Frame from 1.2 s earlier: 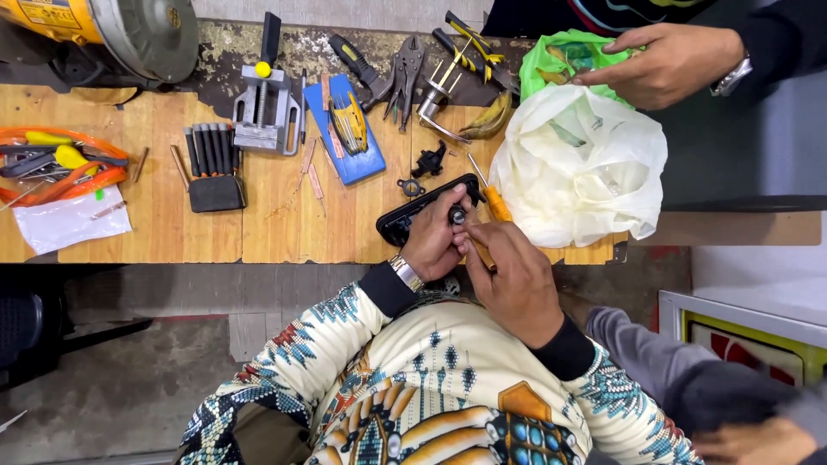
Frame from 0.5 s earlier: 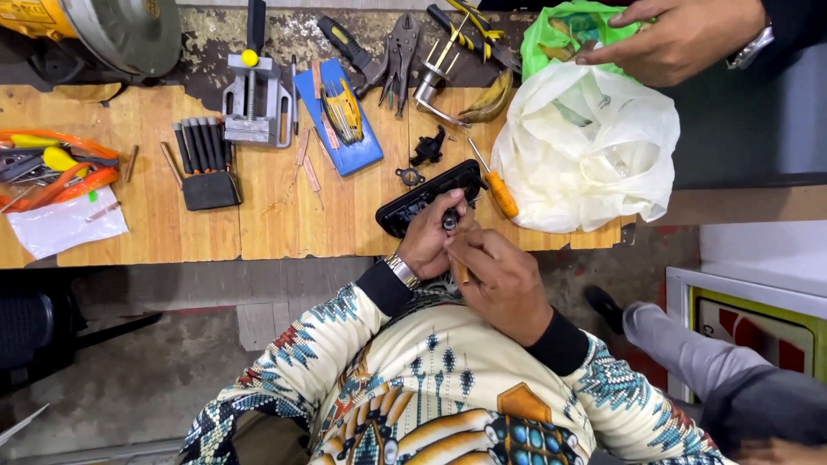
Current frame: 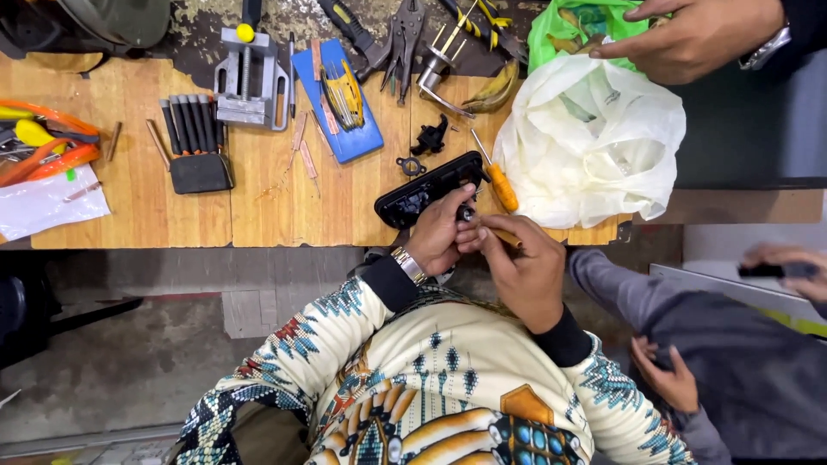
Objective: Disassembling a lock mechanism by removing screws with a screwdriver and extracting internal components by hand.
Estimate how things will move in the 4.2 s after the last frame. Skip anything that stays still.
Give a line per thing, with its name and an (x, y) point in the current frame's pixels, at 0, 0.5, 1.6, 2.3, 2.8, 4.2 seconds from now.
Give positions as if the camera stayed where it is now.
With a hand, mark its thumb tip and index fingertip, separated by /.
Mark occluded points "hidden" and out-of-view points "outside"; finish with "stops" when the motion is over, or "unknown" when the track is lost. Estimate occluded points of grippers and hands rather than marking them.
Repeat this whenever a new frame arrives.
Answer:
small metal lock cylinder: (465, 213) (470, 213) (471, 225) (466, 234) (457, 220) hidden
thin wooden-handled pick tool: (505, 236) (517, 230) (500, 235) (492, 249) (562, 215) hidden
left hand: (474, 183)/(474, 208) (475, 182)/(470, 209) (480, 193)/(482, 229) (480, 195)/(482, 232) (464, 185)/(468, 215) (333, 187)/(333, 212)
right hand: (485, 227)/(481, 220) (497, 224)/(495, 214) (478, 232)/(476, 210) (466, 235)/(470, 237) (516, 277)/(508, 265) (490, 268)/(518, 231)

